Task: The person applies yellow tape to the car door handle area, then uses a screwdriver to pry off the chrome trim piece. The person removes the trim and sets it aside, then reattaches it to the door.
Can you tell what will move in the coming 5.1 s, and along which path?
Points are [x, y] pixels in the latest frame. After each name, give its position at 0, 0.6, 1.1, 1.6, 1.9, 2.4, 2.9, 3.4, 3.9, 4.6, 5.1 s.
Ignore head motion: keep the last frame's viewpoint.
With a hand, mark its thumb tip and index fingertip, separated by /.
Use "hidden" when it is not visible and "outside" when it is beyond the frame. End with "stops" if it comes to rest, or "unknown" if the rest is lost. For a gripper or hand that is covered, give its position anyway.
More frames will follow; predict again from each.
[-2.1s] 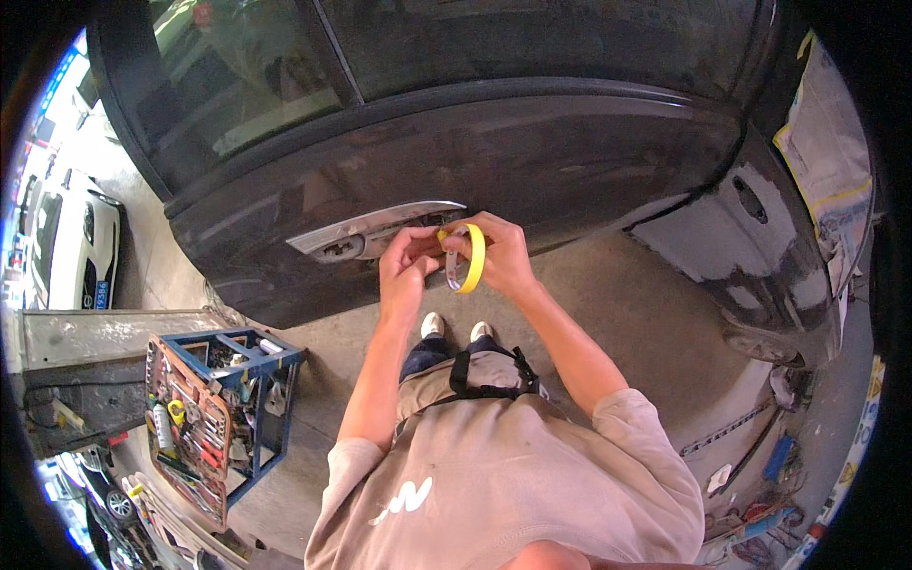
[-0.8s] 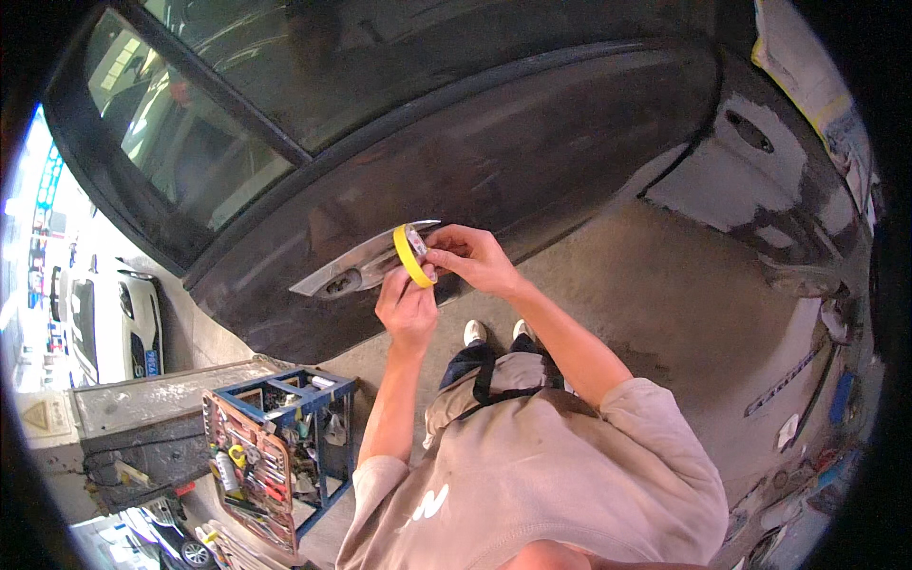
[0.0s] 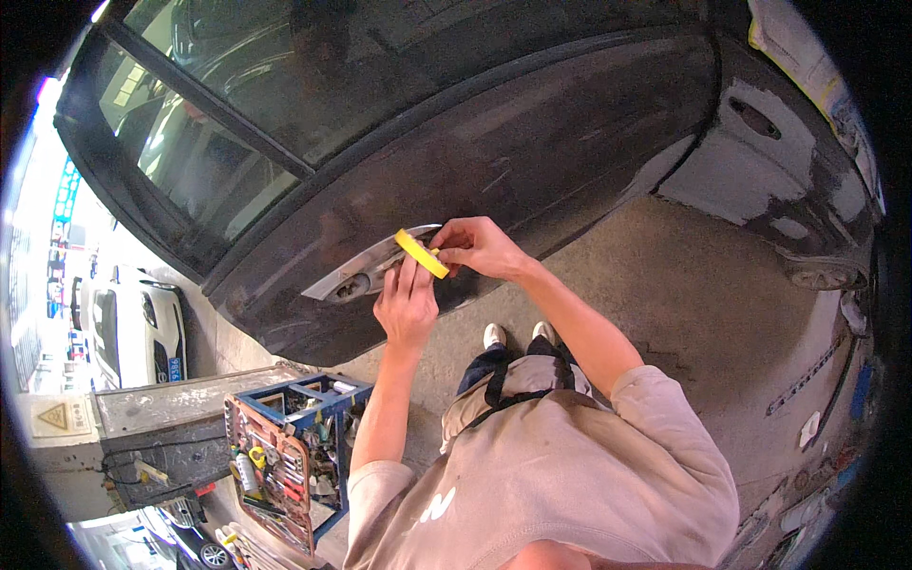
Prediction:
roll of yellow masking tape: [422, 254] [420, 258] [409, 262] [430, 283] [442, 276] [458, 276] [480, 248] [475, 259] [466, 286] [458, 293] [436, 288]
left hand: [421, 272]/[427, 254] [414, 266]/[419, 249] [414, 283]/[415, 258] [452, 291]/[449, 278] [471, 280]/[466, 272] [436, 241]/[433, 249] [436, 247]/[437, 255] [438, 242]/[437, 255] [434, 247]/[433, 259] [433, 252]/[435, 253] [449, 299]/[435, 276]
right hand: [439, 255]/[433, 250] [443, 261]/[437, 248] [445, 249]/[438, 243] [444, 251]/[443, 243] [453, 265]/[453, 253] [452, 270]/[452, 261] [481, 255]/[476, 241] [478, 288]/[466, 277] [495, 237]/[486, 227] [445, 257]/[439, 249] [448, 250]/[444, 242]

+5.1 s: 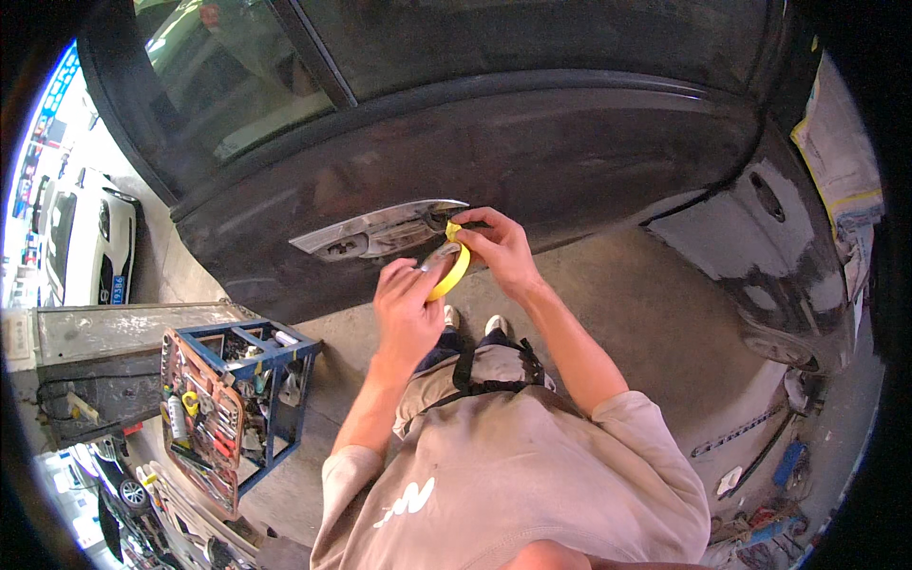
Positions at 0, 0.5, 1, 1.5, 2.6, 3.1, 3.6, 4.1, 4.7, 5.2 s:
roll of yellow masking tape: [446, 271] [419, 248] [424, 251] [454, 263] [493, 227] [487, 217] [453, 254] [453, 261] [492, 222] [447, 237]
left hand: [457, 286]/[449, 258] [444, 255]/[436, 247] [448, 243]/[441, 230] [443, 237]/[454, 237] [449, 220]/[455, 229] [454, 224]/[455, 230] [450, 221]/[458, 227] [440, 224]/[453, 226] [446, 219]/[452, 223] [424, 226]/[449, 220]
right hand: [460, 232]/[455, 221] [461, 226]/[454, 220] [461, 224]/[458, 221] [464, 223]/[457, 225] [496, 231]/[493, 212] [487, 235]/[471, 219] [435, 315]/[449, 312] [444, 274]/[448, 259] [477, 244]/[496, 215] [422, 292]/[431, 257]

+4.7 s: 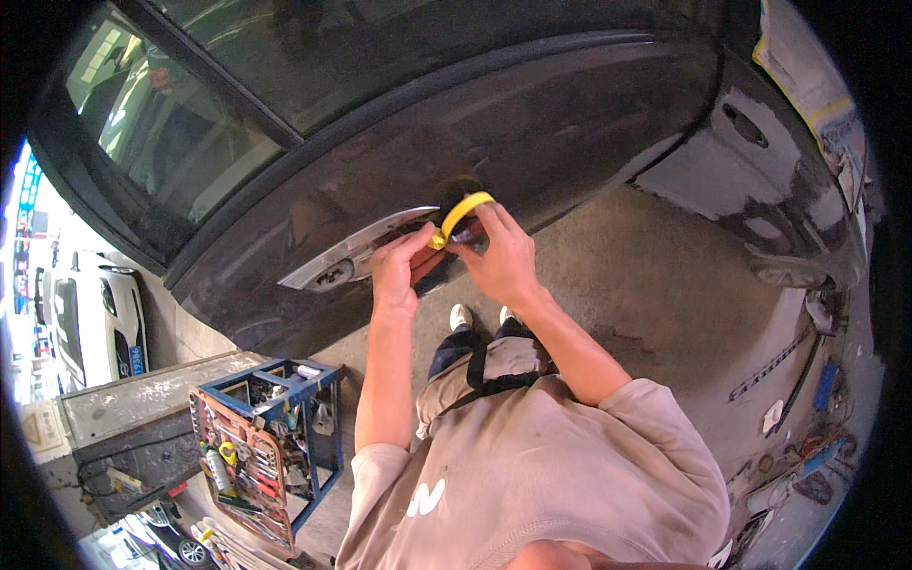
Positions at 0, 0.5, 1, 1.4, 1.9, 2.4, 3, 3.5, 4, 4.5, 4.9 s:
roll of yellow masking tape: [467, 218] [423, 245] [437, 269] [465, 216] [434, 260] [431, 268] [428, 279] [419, 258] [454, 273] [459, 252] [468, 218]
left hand: [423, 226]/[431, 228] [405, 237]/[428, 225] [417, 225]/[436, 226] [419, 229]/[432, 229] [416, 238]/[433, 224] [419, 229]/[434, 225] [433, 250]/[437, 235] [431, 253]/[421, 247] [429, 239]/[443, 232] [421, 232]/[436, 224] [427, 230]/[437, 222]
right hand: [458, 243]/[469, 211] [411, 303]/[412, 268] [440, 283]/[440, 276] [472, 236]/[467, 205] [433, 288]/[412, 284] [421, 308]/[436, 292] [443, 283]/[445, 261] [442, 241]/[442, 226] [450, 233]/[454, 224] [477, 248]/[475, 237] [479, 209]/[469, 196]

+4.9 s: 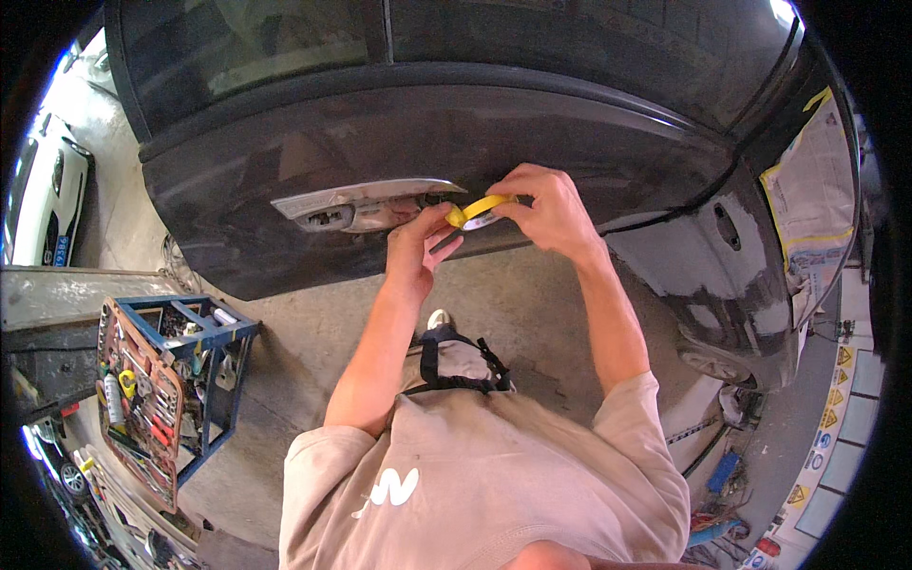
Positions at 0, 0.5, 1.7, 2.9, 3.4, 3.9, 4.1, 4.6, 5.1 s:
roll of yellow masking tape: [486, 212] [459, 223] [450, 247] [498, 207] [474, 214] [486, 221] [485, 226] [483, 236] [475, 280]
wire connector wrapped in yellow tape: [455, 217] [438, 226] [454, 215] [452, 211] [441, 214] [432, 214] stops
left hand: [438, 208]/[446, 205] [433, 215]/[444, 211] [434, 205]/[454, 211] [428, 209]/[443, 211] [430, 227]/[430, 199] [425, 228]/[422, 203] [426, 225]/[421, 204] [422, 217]/[412, 202] [428, 212]/[417, 201]
right hand: [501, 208]/[495, 192] [459, 238]/[443, 218] [434, 268]/[438, 272] [457, 215]/[468, 203] [445, 230]/[447, 211] [453, 227]/[459, 215] [450, 221]/[452, 218] [483, 211]/[475, 215] [476, 261]/[467, 265]

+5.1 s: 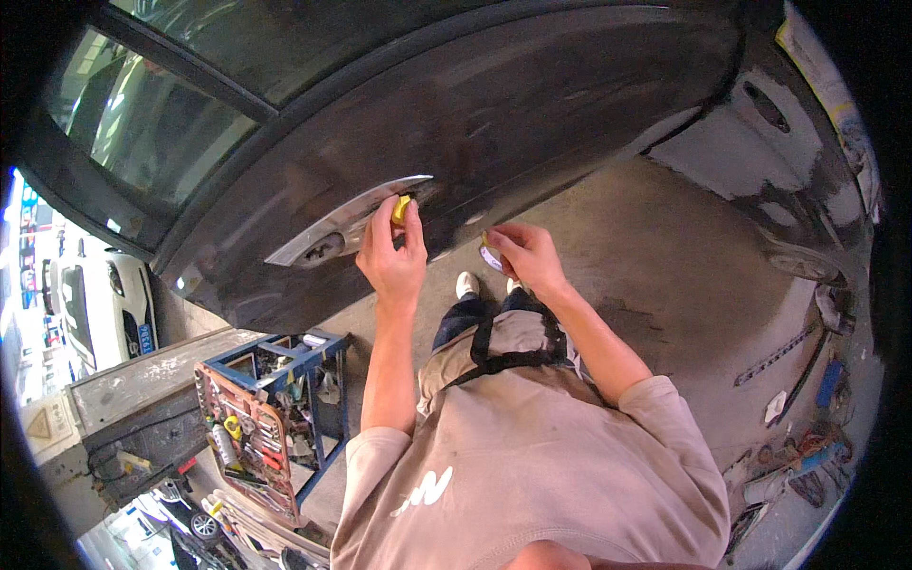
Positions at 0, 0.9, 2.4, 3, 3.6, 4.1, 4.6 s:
roll of yellow masking tape: [496, 252] [508, 266] [478, 265] [484, 265] [468, 202] [463, 201] [459, 211]
wire connector wrapped in yellow tape: [402, 209] [402, 200] [414, 211] [414, 211] [414, 211] [413, 211] [421, 207]
left hand: [413, 207]/[397, 202] [408, 203]/[393, 207] [458, 253]/[457, 246] [454, 254]/[452, 258] [411, 216]/[427, 215] [434, 218]/[409, 208] [428, 215]/[427, 206]
right hand: [489, 234]/[484, 238] [506, 251]/[500, 258] [469, 272]/[457, 245] [473, 272]/[469, 246] [441, 189]/[453, 184] [438, 201]/[454, 192] [444, 201]/[455, 196]

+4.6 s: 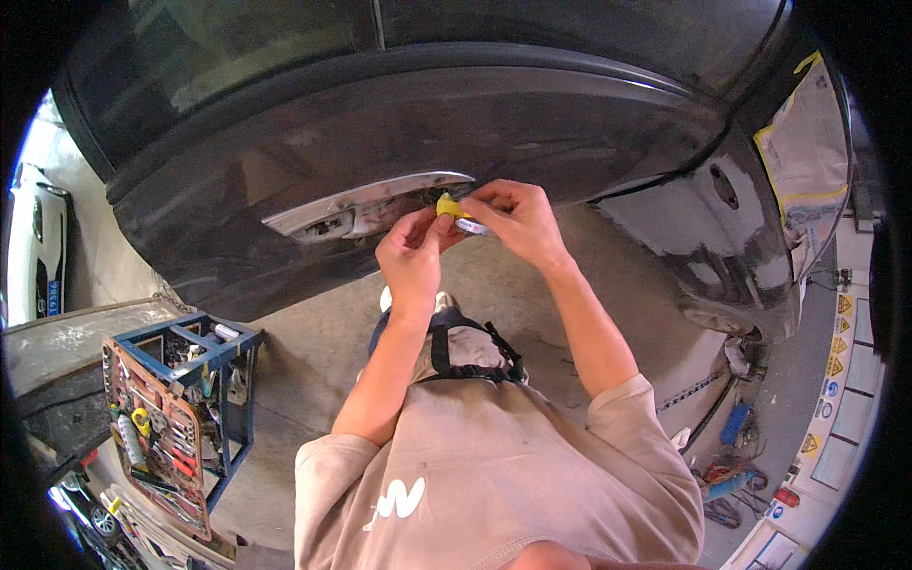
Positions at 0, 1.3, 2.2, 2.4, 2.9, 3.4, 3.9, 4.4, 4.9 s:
roll of yellow masking tape: [475, 221] [406, 219] [464, 203] [453, 208] [446, 230] [431, 242] [417, 245] [477, 217] [471, 212]
wire connector wrapped in yellow tape: [447, 207] [444, 209] [433, 208] [427, 212] [434, 207] [445, 204] [449, 207] [443, 207] [436, 206]
left hand: [443, 217]/[440, 208] [389, 220]/[382, 204] [429, 222]/[419, 204] [421, 223]/[411, 202] [424, 221]/[420, 207] [441, 224]/[427, 210] [404, 232]/[391, 219] [483, 223]/[498, 198] [430, 231]/[417, 188]
right hand: [465, 207]/[472, 205] [442, 203]/[429, 209] [462, 217]/[467, 199] [469, 221]/[466, 217] [467, 232]/[454, 225] [452, 213]/[445, 216] [454, 204]/[440, 211] [443, 220]/[441, 209] [459, 209]/[436, 205]

